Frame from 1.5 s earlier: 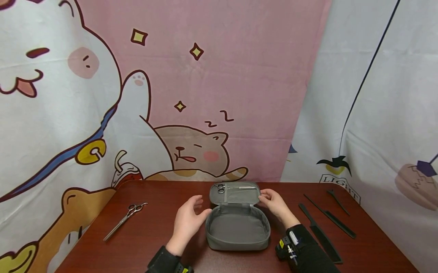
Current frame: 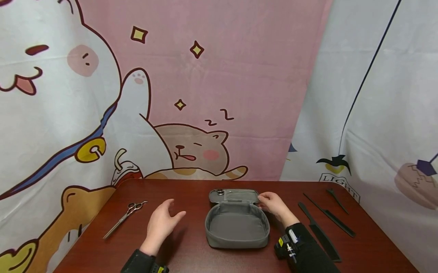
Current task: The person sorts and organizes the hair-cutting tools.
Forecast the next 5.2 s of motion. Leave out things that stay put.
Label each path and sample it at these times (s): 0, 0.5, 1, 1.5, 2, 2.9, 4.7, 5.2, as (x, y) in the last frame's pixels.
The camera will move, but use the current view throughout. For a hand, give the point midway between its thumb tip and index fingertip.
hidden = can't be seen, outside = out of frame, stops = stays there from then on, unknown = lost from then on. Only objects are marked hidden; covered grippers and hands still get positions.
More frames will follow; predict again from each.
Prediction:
left hand: (180, 208) (162, 207) (146, 204) (135, 208) (128, 215) (125, 221) unknown
right hand: (261, 199) (263, 198) (264, 197) (266, 197) (264, 199) (258, 203) (243, 207) (240, 207)

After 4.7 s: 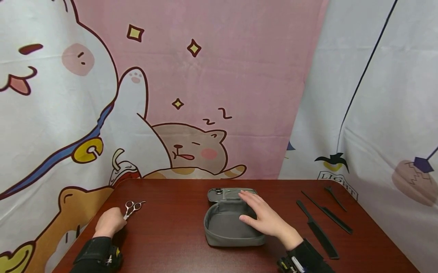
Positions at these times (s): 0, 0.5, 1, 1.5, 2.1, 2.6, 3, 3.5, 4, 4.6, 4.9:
silver hair-cutting scissors: hidden (128, 218) (139, 207) (160, 197) (185, 192) (200, 193) (209, 196) (214, 198) (218, 200) (222, 201) (225, 200)
right hand: (242, 206) (239, 206) (236, 204) (233, 203) (233, 204) (228, 206) (225, 209) (223, 214) (225, 217) (228, 218) (231, 216)

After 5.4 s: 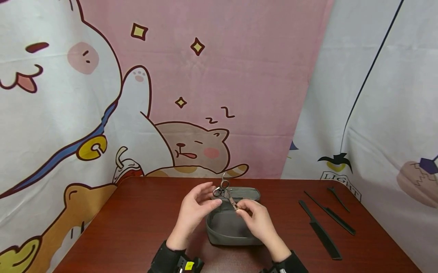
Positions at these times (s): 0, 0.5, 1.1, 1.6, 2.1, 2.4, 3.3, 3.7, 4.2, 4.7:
silver hair-cutting scissors: (230, 199) (231, 202) (231, 206) (230, 208) (231, 208) (230, 207) (223, 202) (217, 199) (211, 197) (207, 197)
left hand: (218, 193) (218, 194) (218, 199) (219, 203) (219, 204) (218, 204) (210, 199) (204, 197) (197, 195) (193, 195)
right hand: (239, 212) (242, 213) (243, 214) (245, 214) (247, 212) (247, 211) (255, 197) (259, 195) (263, 194) (266, 194)

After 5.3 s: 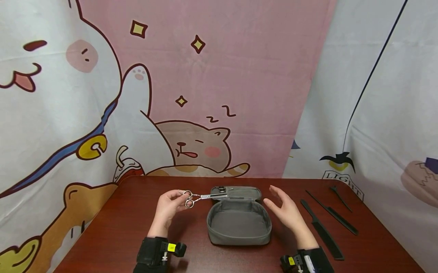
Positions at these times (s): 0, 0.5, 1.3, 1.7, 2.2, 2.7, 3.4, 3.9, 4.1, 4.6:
right hand: (270, 193) (270, 191) (265, 191) (263, 194) (262, 197) (262, 195) (261, 190) stops

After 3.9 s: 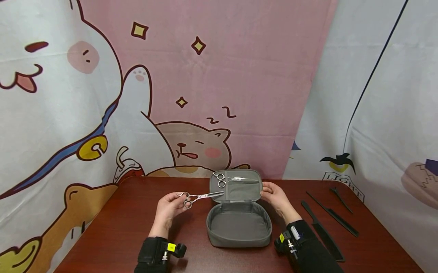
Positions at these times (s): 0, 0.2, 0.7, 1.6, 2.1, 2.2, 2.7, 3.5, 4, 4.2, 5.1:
silver hair-cutting scissors: (202, 196) (203, 196) (204, 197) (208, 197) (209, 197) (210, 197) (215, 196) (220, 195) (222, 195) (223, 195) (227, 195)
left hand: (188, 197) (189, 197) (189, 198) (194, 199) (196, 199) (196, 199) (200, 197) (206, 196) (206, 195) (208, 194) (212, 192)

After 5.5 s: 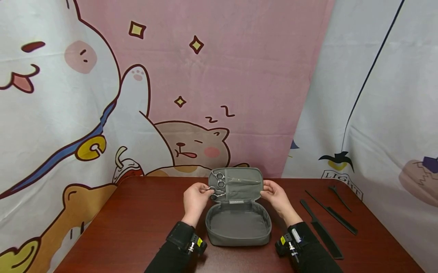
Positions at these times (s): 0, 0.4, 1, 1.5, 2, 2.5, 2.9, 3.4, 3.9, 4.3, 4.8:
left hand: (213, 191) (216, 192) (218, 192) (217, 192) (215, 195) (214, 204) (213, 210) (212, 214) (212, 216) stops

